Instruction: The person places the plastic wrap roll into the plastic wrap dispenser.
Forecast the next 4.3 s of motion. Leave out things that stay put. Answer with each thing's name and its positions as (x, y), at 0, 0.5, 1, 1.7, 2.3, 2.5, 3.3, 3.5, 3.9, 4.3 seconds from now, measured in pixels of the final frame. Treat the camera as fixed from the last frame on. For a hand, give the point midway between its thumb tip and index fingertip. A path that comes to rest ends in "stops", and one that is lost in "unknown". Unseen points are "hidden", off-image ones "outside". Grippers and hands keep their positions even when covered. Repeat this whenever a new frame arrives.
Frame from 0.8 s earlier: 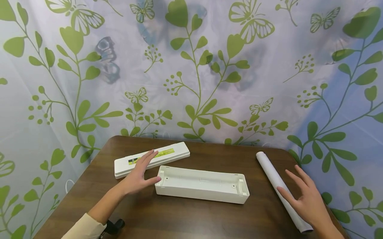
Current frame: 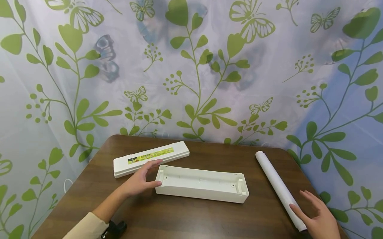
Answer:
right hand: (301, 197) (303, 204) (302, 213) (300, 218) (300, 217) (301, 217) (308, 210) (309, 209) (310, 207) (307, 203)

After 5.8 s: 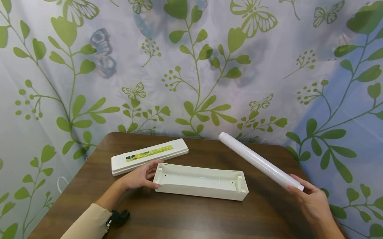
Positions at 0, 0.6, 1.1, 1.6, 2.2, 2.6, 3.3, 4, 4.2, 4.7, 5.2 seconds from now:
white plastic wrap roll: (260, 162) (247, 158) (237, 156) (228, 157) (216, 162) (212, 163) (206, 168) (203, 172) stops
right hand: (292, 181) (281, 172) (272, 167) (263, 165) (252, 165) (249, 166) (244, 169) (239, 171) (239, 172) stops

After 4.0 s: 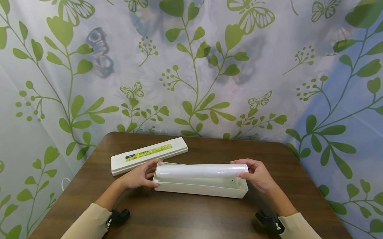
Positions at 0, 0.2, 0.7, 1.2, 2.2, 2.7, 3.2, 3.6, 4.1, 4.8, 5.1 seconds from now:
white plastic wrap roll: (202, 171) (202, 171) (201, 173) (201, 173) (200, 176) stops
right hand: (239, 170) (238, 170) (236, 171) (236, 172) (235, 178) (234, 180) (233, 181) (234, 181) (236, 175) (242, 169) (245, 169)

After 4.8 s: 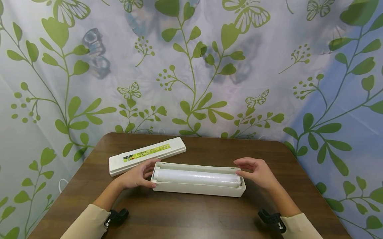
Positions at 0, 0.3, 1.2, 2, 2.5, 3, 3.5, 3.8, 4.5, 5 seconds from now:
left hand: (160, 173) (160, 173) (146, 166) (123, 159) (115, 159) (116, 162) (117, 164) stops
right hand: (240, 168) (242, 168) (243, 175) (242, 178) stops

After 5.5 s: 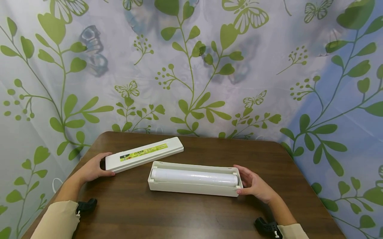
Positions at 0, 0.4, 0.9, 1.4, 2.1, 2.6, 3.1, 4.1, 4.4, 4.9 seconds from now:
white dispenser lid with green label: (145, 154) (145, 154) (145, 153) (146, 152) (147, 151) (146, 150) (148, 149) (161, 153) (167, 156) (175, 162)
left hand: (116, 164) (115, 164) (115, 162) (115, 160) (117, 158) (117, 158) (117, 156) (123, 158) (128, 160) (134, 163)
right hand: (238, 179) (238, 179) (238, 179) (238, 178) (238, 178) (238, 178) (238, 178) (237, 166) (235, 165) (231, 166)

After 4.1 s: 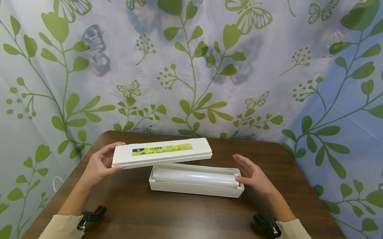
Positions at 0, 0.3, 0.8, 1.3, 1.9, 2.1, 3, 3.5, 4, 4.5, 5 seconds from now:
white dispenser lid with green label: (162, 153) (168, 157) (176, 162) (181, 165) (186, 166) (187, 166) (194, 163) (194, 163) (196, 165) (196, 167) (197, 169)
left hand: (124, 157) (129, 159) (135, 163) (140, 164) (145, 164) (146, 163) (155, 161) (157, 162) (160, 163) (160, 165) (161, 167)

